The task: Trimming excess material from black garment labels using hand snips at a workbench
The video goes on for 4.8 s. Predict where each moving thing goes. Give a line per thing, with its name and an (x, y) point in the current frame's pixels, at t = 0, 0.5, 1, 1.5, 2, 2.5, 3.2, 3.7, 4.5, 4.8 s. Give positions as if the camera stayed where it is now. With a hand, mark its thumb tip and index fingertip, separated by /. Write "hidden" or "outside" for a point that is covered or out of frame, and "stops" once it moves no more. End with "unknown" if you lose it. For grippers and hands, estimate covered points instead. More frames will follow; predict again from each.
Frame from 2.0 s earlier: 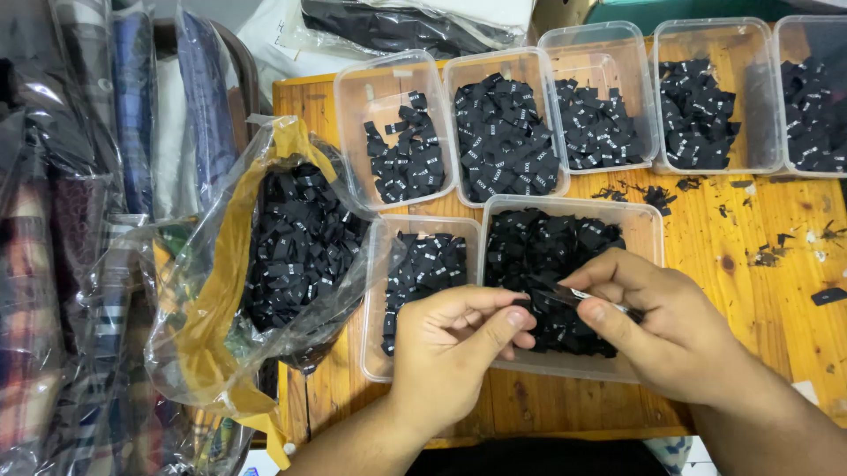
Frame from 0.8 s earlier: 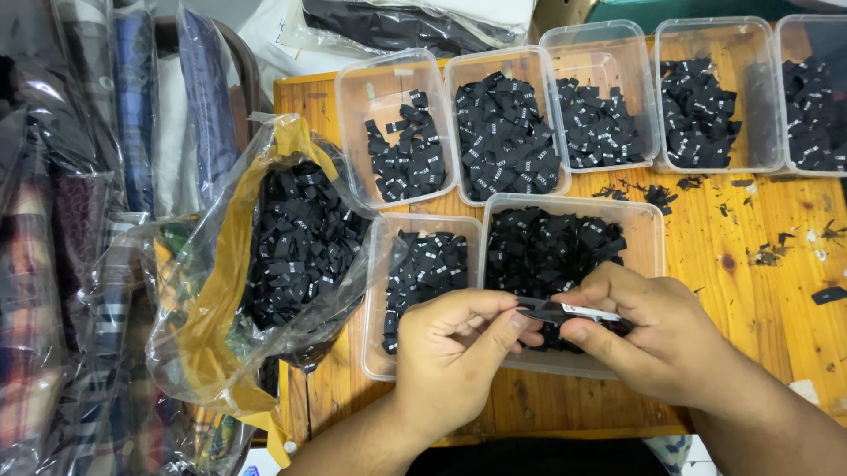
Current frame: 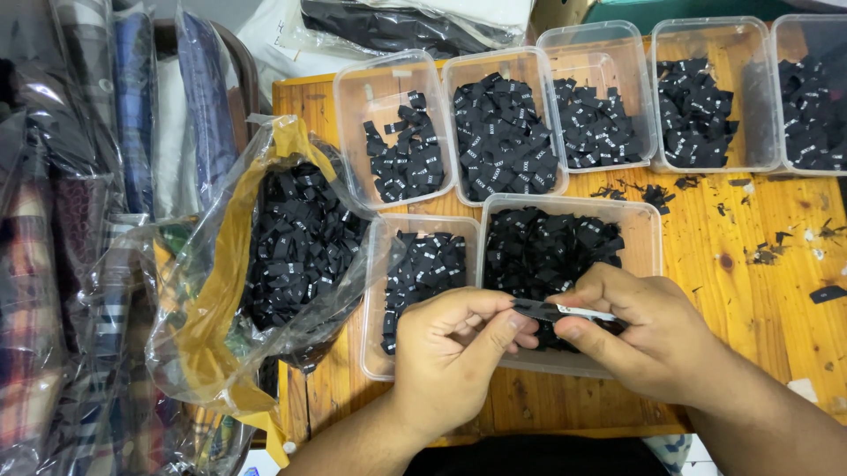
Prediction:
black and silver thread snips: (572, 312) (573, 312) (578, 306) (573, 312) (572, 313) (572, 314) (587, 283) (592, 269) (583, 308) (582, 304)
small black garment label: (524, 309) (523, 310) (527, 308) (523, 311) (524, 313) (523, 314) (511, 296) (513, 307) (541, 288) (536, 284)
left hand: (516, 313)/(520, 320) (517, 316)/(521, 320) (518, 312)/(525, 313) (518, 318)/(520, 315) (523, 322)/(525, 322) (523, 323)/(523, 325) (506, 304)/(504, 267) (490, 307)/(516, 294) (511, 323)/(548, 296) (508, 325)/(539, 293)
right hand: (561, 328)/(567, 313) (564, 328)/(569, 313) (577, 316)/(578, 309) (563, 327)/(568, 312) (563, 329)/(567, 309) (561, 330)/(569, 311) (583, 292)/(575, 281) (597, 280)/(589, 273) (551, 326)/(555, 308) (557, 319)/(553, 302)

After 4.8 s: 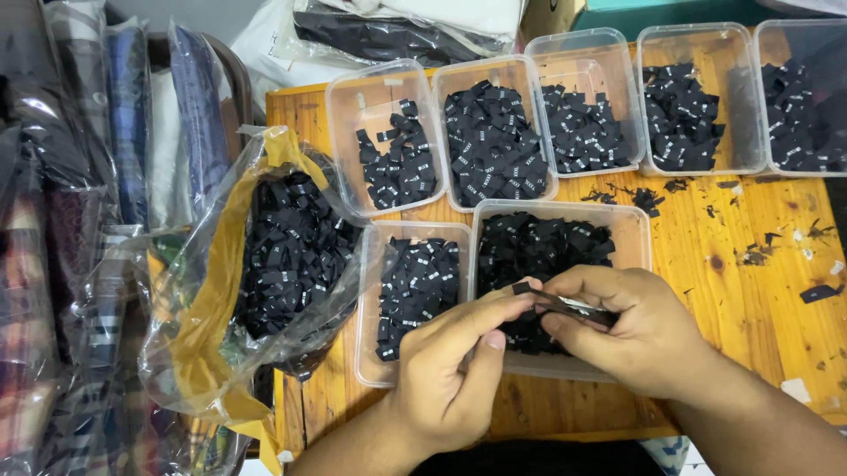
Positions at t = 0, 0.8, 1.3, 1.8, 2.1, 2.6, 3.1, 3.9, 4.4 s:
black and silver thread snips: (572, 307) (618, 233) (572, 277) (512, 308) (509, 303) (507, 310) (581, 263) (595, 278) (590, 292)
small black garment label: hidden hidden hidden hidden hidden hidden (530, 278) (519, 289) (533, 301)
left hand: (494, 329)/(525, 297) (432, 282)/(445, 269) (433, 291)/(447, 267) (424, 293)/(430, 261) (419, 275)/(430, 250) (431, 272)/(442, 259) (503, 294)/(508, 280) (512, 289)/(505, 288) (521, 301)/(513, 305)
right hand: (547, 322)/(543, 305) (600, 234)/(588, 226) (569, 291)/(543, 263) (533, 321)/(508, 293) (525, 312)/(510, 297) (523, 312)/(515, 308) (542, 277)/(557, 295) (555, 292)/(538, 282) (541, 312)/(547, 313)

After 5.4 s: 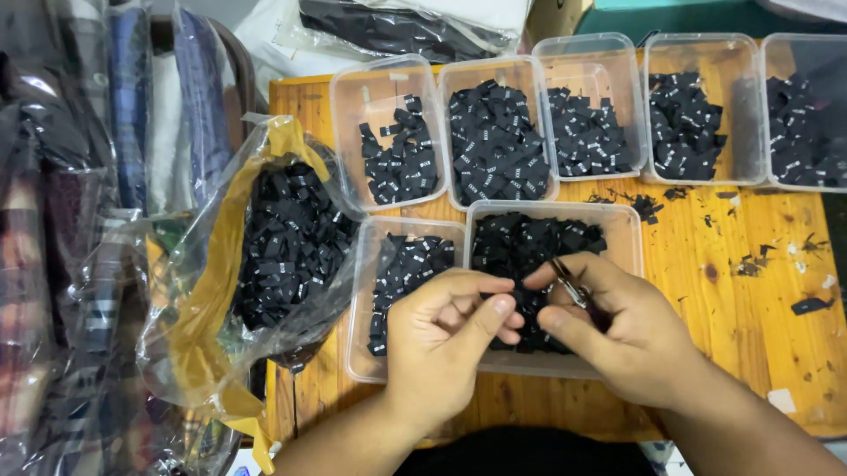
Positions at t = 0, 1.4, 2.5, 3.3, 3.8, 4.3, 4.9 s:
black and silver thread snips: (574, 290) (547, 310) (539, 314) (536, 313) (540, 314) (541, 314) (585, 298)
small black garment label: (517, 296) (500, 292) (504, 301) (506, 303) (508, 306) (509, 306) (529, 307)
left hand: (507, 302)/(511, 290) (491, 300)/(497, 292) (497, 308)/(501, 302) (496, 308)/(502, 306) (498, 310)/(506, 308) (500, 310)/(508, 312) (523, 324)/(531, 292)
right hand: (546, 314)/(536, 287) (544, 331)/(536, 303) (538, 330)/(526, 325) (537, 327)/(528, 329) (543, 328)/(529, 326) (541, 330)/(534, 327) (562, 318)/(553, 301)

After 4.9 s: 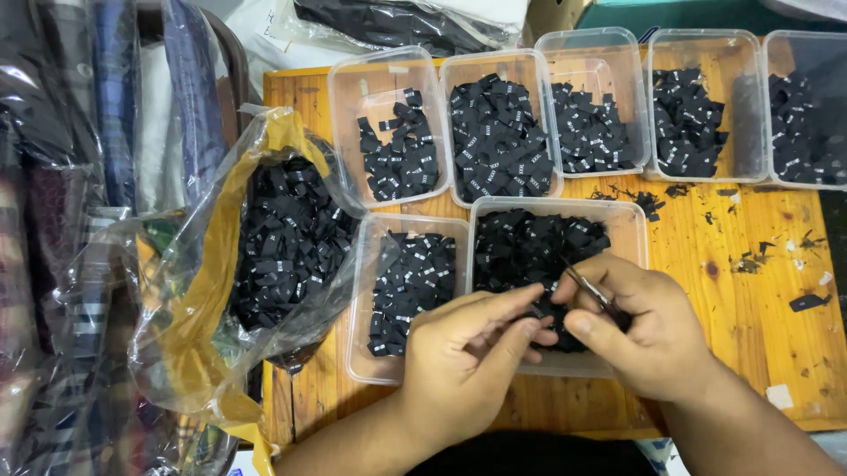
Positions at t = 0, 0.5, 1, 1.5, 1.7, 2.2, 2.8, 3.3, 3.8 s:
black and silver thread snips: (596, 295) (605, 286) (607, 308) (589, 308) (587, 306) (551, 299) (545, 317) stops
small black garment label: (541, 305) (542, 308) (522, 334) (542, 323) (542, 325) (514, 297) (519, 311) stops
left hand: (535, 323)/(543, 290) (549, 337)/(543, 299) (524, 334)/(511, 329) (547, 339)/(528, 285) (548, 334)/(538, 291) (506, 304)/(508, 298) (514, 318)/(514, 318) stops
right hand: (573, 316)/(561, 299) (569, 301)/(565, 303) (569, 320)/(553, 286) (554, 327)/(554, 321) (555, 323)/(556, 326) (563, 316)/(542, 319) (551, 336)/(535, 335) (547, 337)/(528, 332) (546, 336)/(541, 335)

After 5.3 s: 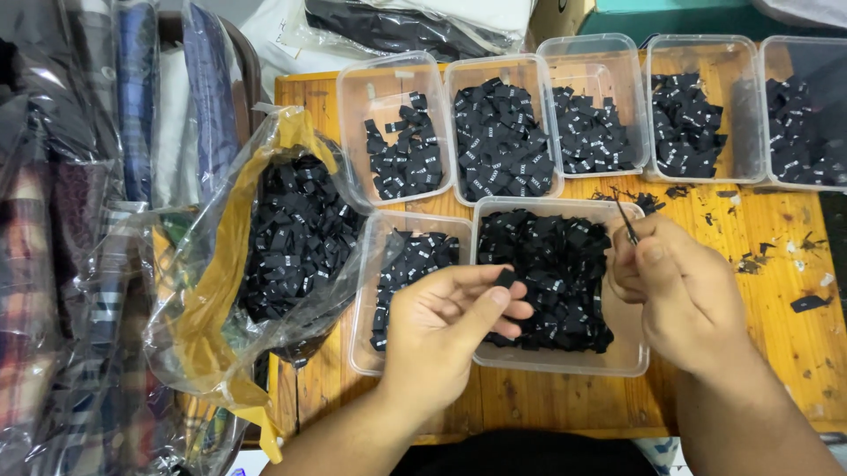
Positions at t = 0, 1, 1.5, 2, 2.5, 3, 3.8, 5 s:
black and silver thread snips: (631, 231) (556, 291) (572, 179) (556, 257) (511, 269) (523, 265) (579, 269) (682, 280)
left hand: (505, 296)/(509, 274) (488, 290)/(482, 234) (465, 272)/(459, 237) (455, 264)/(451, 237) (448, 262)/(445, 235) (455, 263)/(456, 241) (504, 295)/(511, 268) (507, 305)/(507, 302)
right hand: (650, 247)/(625, 278) (543, 296)/(504, 278) (546, 177)/(526, 161) (533, 267)/(517, 252) (509, 276)/(490, 248) (512, 275)/(497, 253) (522, 292)/(526, 288) (681, 322)/(662, 320)

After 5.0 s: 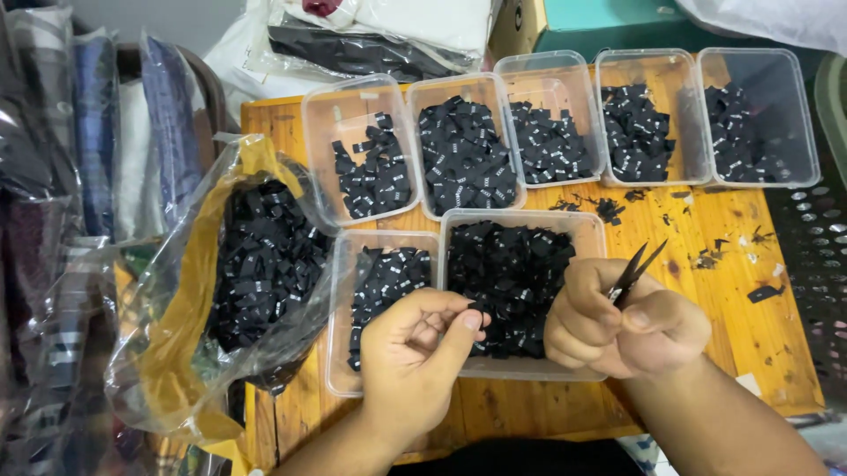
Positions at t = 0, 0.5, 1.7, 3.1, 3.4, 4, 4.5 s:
black and silver thread snips: (626, 282) (643, 285) (517, 316) (513, 321) (513, 321) (514, 321) (542, 304)
small black garment label: (476, 308) (492, 315) (481, 310) (483, 320) (482, 319) (486, 316) (500, 320)
left hand: (473, 316)/(473, 313) (487, 322)/(487, 312) (471, 316)/(476, 311) (473, 320)/(475, 320) (473, 320)/(475, 320) (473, 320)/(476, 317) (496, 331)/(482, 280)
right hand: (627, 322)/(613, 321) (631, 330)/(633, 321) (517, 335)/(510, 329) (512, 338)/(505, 337) (511, 339)/(507, 339) (516, 333)/(510, 336) (510, 319)/(515, 323)

